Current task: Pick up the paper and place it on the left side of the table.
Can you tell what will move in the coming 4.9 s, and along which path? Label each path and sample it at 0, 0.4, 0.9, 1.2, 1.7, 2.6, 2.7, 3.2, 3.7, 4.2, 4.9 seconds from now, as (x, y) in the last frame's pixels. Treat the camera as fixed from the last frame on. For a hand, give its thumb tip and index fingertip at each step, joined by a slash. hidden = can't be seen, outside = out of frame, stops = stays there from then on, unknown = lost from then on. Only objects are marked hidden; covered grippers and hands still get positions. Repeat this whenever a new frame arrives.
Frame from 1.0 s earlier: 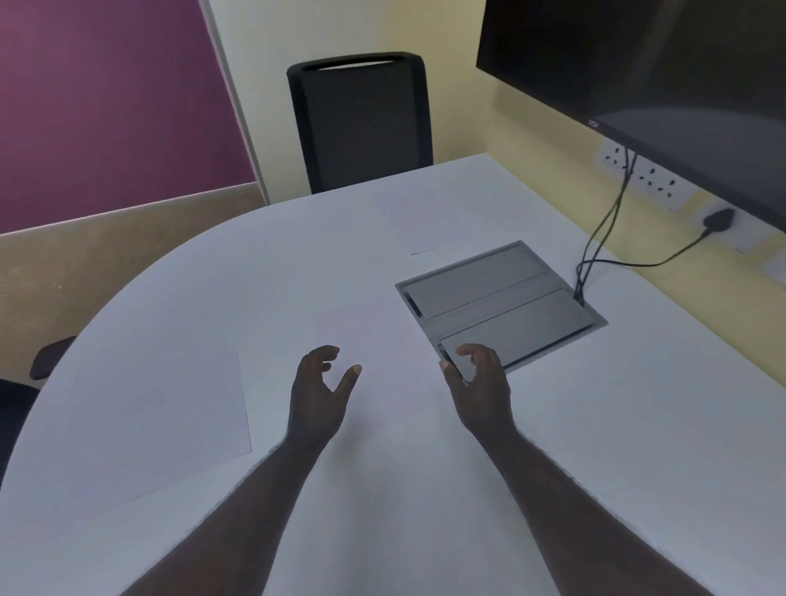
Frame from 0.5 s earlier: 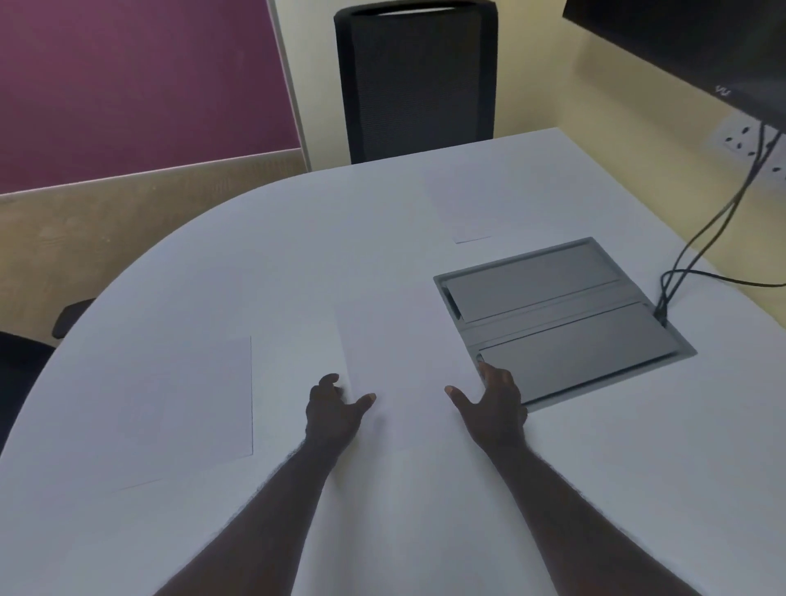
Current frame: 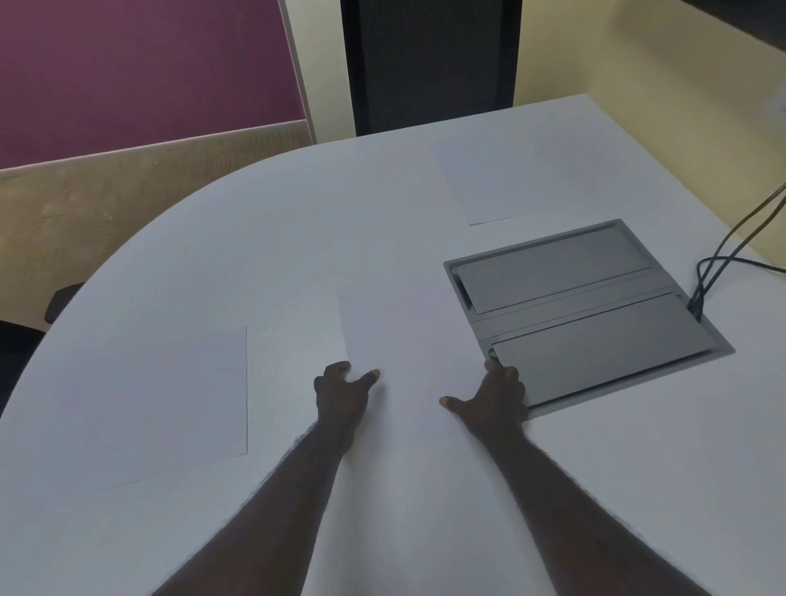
white sheet of paper: (409, 356) (406, 361) (405, 351) (406, 370) (386, 363) outside outside hidden hidden hidden outside
left hand: (376, 369)/(347, 365) (349, 371)/(357, 369) (342, 368)/(355, 364) (332, 369)/(345, 365) (283, 370)/(280, 336) outside unknown
right hand: (441, 399)/(488, 365) (452, 383)/(491, 360) (457, 358)/(470, 358) (476, 346)/(476, 361) (478, 335)/(475, 350) outside unknown

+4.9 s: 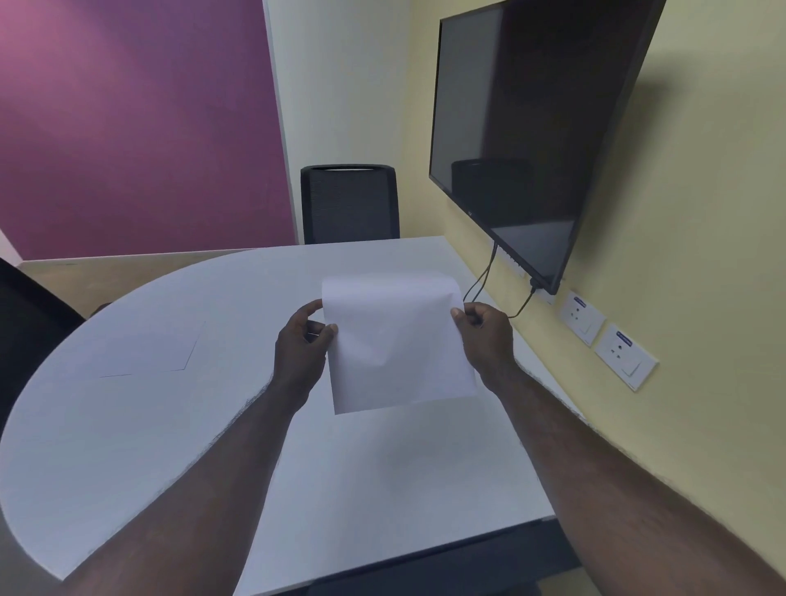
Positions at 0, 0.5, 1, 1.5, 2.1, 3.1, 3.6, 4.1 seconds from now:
white sheet of paper: (397, 338) (411, 342) (424, 379) (422, 384) (411, 410) (414, 421) stops
left hand: (332, 327)/(330, 302) (351, 341)/(350, 314) (372, 379)/(368, 350) (375, 395)/(368, 364) (366, 414)/(359, 390) (374, 425)/(371, 422) (376, 434)/(372, 434) (377, 435)/(373, 434)
right hand: (456, 310)/(454, 321) (461, 322)/(466, 322) (464, 361)/(466, 354) (464, 376)/(464, 358) (448, 396)/(449, 381) (450, 412)/(455, 411) (452, 420)/(459, 421) (452, 419)/(461, 420)

